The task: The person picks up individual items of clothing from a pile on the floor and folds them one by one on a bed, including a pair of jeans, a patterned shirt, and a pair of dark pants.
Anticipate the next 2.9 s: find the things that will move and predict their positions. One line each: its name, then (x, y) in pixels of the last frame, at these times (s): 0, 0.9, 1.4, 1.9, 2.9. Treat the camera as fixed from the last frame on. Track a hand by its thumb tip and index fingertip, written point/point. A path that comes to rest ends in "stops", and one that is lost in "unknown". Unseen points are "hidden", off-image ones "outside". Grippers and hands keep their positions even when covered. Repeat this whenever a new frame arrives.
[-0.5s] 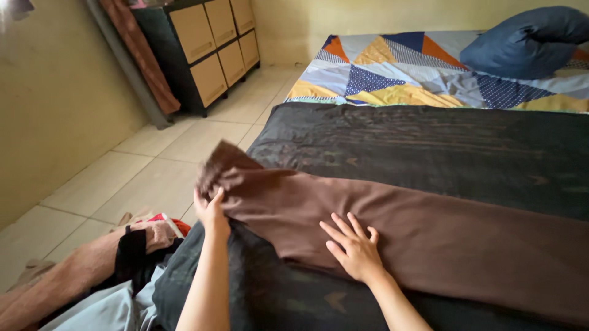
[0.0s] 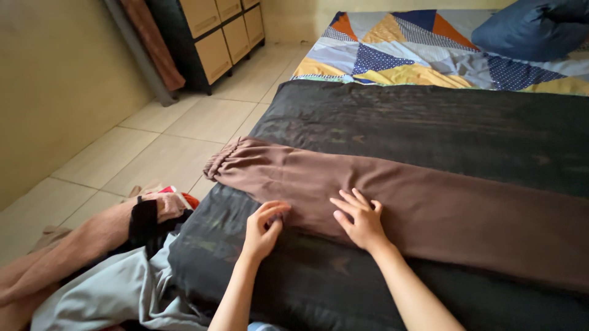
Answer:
brown pants: (405, 210) (401, 210) (399, 210) (402, 209) (482, 228)
left hand: (284, 223)/(290, 207) (289, 215)/(287, 209) (277, 208)/(260, 192) (269, 206)/(234, 194) (500, 281)/(545, 271)
right hand: (336, 215)/(333, 200) (313, 215)/(312, 219) (307, 221)/(307, 208) (304, 223)/(305, 199) outside/(575, 211)

